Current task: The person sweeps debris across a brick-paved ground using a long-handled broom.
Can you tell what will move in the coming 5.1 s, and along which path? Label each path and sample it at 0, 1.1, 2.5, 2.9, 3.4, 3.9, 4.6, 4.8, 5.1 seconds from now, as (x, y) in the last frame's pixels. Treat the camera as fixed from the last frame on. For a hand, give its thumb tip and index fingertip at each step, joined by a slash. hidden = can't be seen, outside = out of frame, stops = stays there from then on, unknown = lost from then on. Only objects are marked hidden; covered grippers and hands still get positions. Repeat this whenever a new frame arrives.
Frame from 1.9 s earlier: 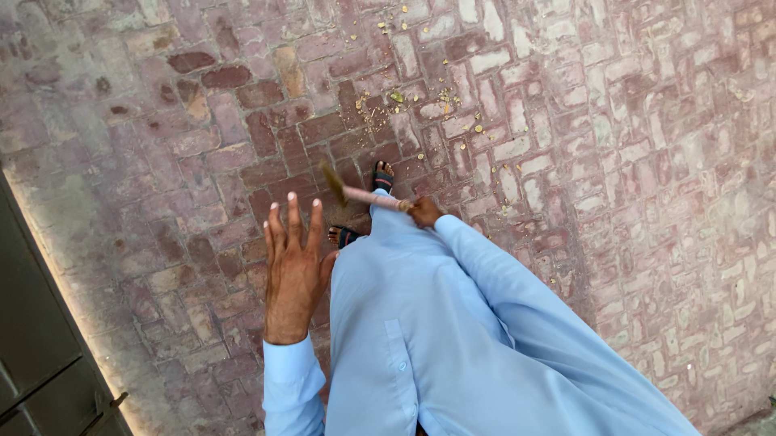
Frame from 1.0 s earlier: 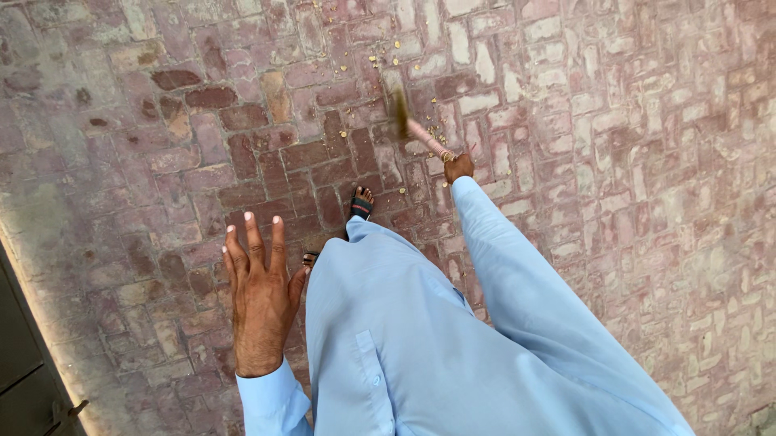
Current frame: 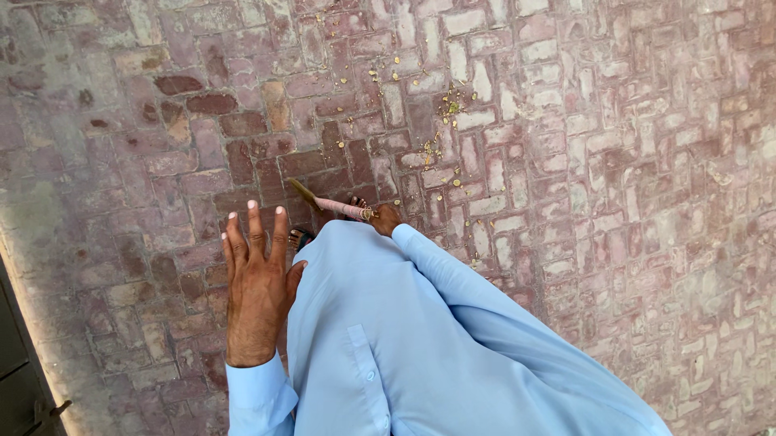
straw broom with pink handle: (330, 205) (388, 195) (325, 147) (276, 146) (375, 66) (283, 57) (341, 29) (405, 2) outside
left hand: (305, 262)/(282, 209) (325, 239)/(310, 184) (282, 178)/(264, 107) (205, 136)/(173, 60) (167, 105)/(128, 27) (185, 60)/outside outside outside outside
right hand: (366, 214)/(374, 217) (445, 220)/(444, 224) (365, 164)/(366, 170) (313, 148)/(315, 154) (387, 102)/(390, 109) (349, 84)/(347, 86) (388, 48)/(389, 56) (448, 37)/(446, 42) (444, 30)/(441, 36)

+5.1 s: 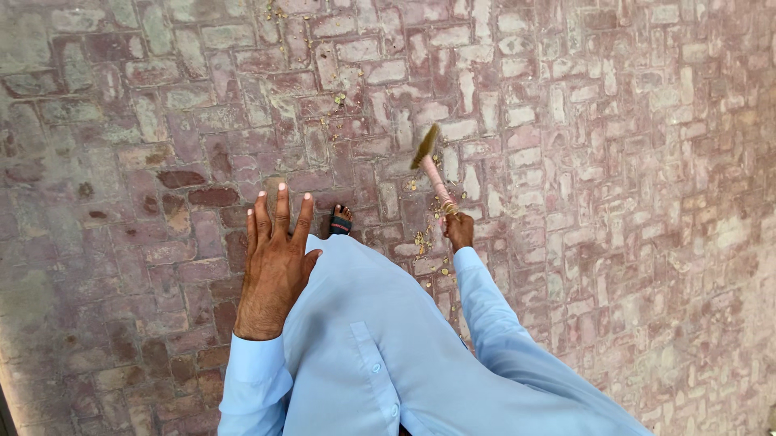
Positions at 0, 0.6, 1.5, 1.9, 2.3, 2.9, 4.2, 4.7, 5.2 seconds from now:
straw broom with pink handle: (432, 170) (286, 185) (405, 109) (286, 112) (260, 118) (394, 54) (252, 26) outside outside
left hand: (320, 253)/(309, 196) (282, 244)/(258, 187) (189, 160)/(166, 88) (181, 147)/(152, 76) (190, 112)/(150, 41) (237, 42)/outside outside outside outside
right hand: (446, 211)/(442, 217) (331, 200)/(331, 204) (404, 151)/(405, 151) (355, 137)/(354, 140) (292, 122)/(298, 132) (420, 87)/(420, 93) (299, 39)/(312, 53) (342, 23)/(348, 27) outside/(265, 3)

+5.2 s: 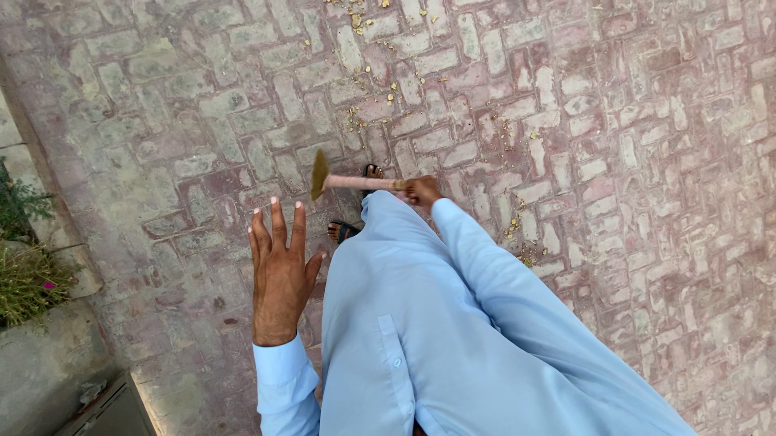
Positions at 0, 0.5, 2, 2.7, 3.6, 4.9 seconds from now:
straw broom with pink handle: (346, 182) (360, 157) (337, 111) (425, 31) (297, 49) outside
left hand: (323, 253)/(299, 204) (327, 211)/(301, 157) (286, 121)/(254, 53) (218, 64)/outside (205, 4)/outside outside
right hand: (401, 183)/(404, 188) (402, 164)/(406, 164) (371, 124)/(378, 128) (436, 77)/(435, 82) (337, 61)/(339, 67) (354, 10)/(352, 14)

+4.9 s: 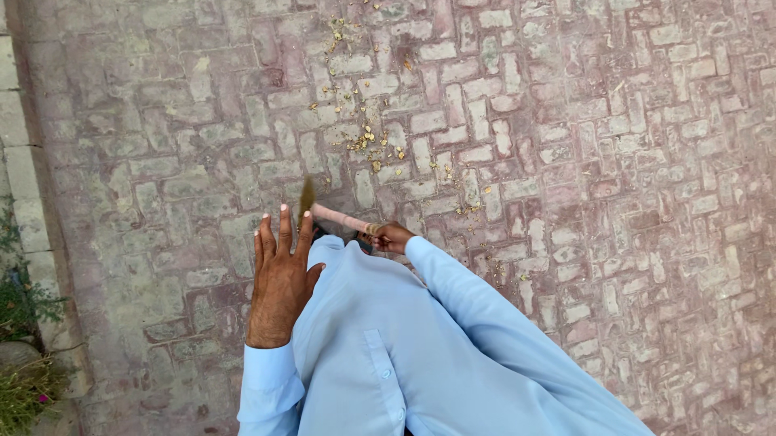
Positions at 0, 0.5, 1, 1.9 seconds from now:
straw broom with pink handle: (329, 214) (350, 183) (437, 156) (314, 140)
left hand: (322, 266)/(306, 214) (284, 236)/(265, 182) (268, 184)/(259, 123) (264, 156)/(248, 91)
right hand: (372, 233)/(370, 233) (385, 198)/(389, 208) (426, 190)/(429, 191) (342, 152)/(345, 155)

